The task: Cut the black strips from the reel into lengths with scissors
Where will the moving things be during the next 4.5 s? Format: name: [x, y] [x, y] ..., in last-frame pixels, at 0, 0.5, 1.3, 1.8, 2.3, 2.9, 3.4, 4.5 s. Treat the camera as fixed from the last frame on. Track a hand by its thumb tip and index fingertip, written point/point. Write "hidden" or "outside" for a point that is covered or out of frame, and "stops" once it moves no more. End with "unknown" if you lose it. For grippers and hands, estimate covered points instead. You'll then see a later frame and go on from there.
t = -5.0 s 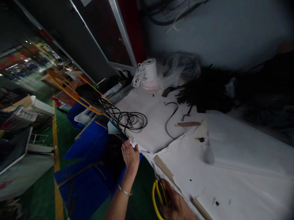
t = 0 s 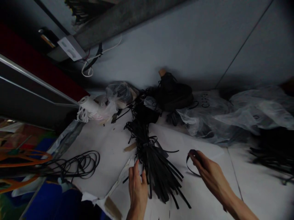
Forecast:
long black strip: [188, 161] [176, 160] [246, 190] outside outside [270, 213] [248, 205] outside
short black strip: hidden hidden [205, 178] [238, 199] [243, 197] [246, 208] [232, 207] [271, 211]
left hand: [142, 171]/[139, 161] [157, 164]/[162, 156] [161, 160]/[165, 153] [187, 168]/[192, 164] [190, 170]/[197, 165] [209, 186]/[208, 192] [185, 176]/[184, 177] [227, 178]/[216, 177]
right hand: [192, 157]/[192, 159] [177, 167]/[178, 170] [250, 201]/[257, 213] outside outside outside outside outside

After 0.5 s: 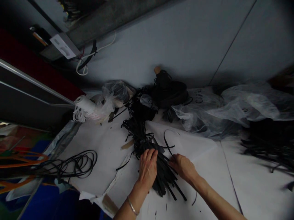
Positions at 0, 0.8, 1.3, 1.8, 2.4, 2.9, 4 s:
long black strip: [172, 155] [236, 179] outside [277, 196] [257, 197] [238, 193] [290, 195]
short black strip: hidden [199, 170] [229, 188] [233, 185] [235, 195] [224, 196] [258, 195]
left hand: [153, 159]/[158, 151] [157, 155]/[161, 148] [182, 162]/[187, 158] [185, 163]/[192, 158] [202, 176]/[201, 182] [180, 169]/[179, 170] [218, 168]/[208, 168]
right hand: [173, 162]/[174, 164] [240, 189]/[246, 199] outside [285, 196]/[285, 209] [281, 214]/outside outside outside

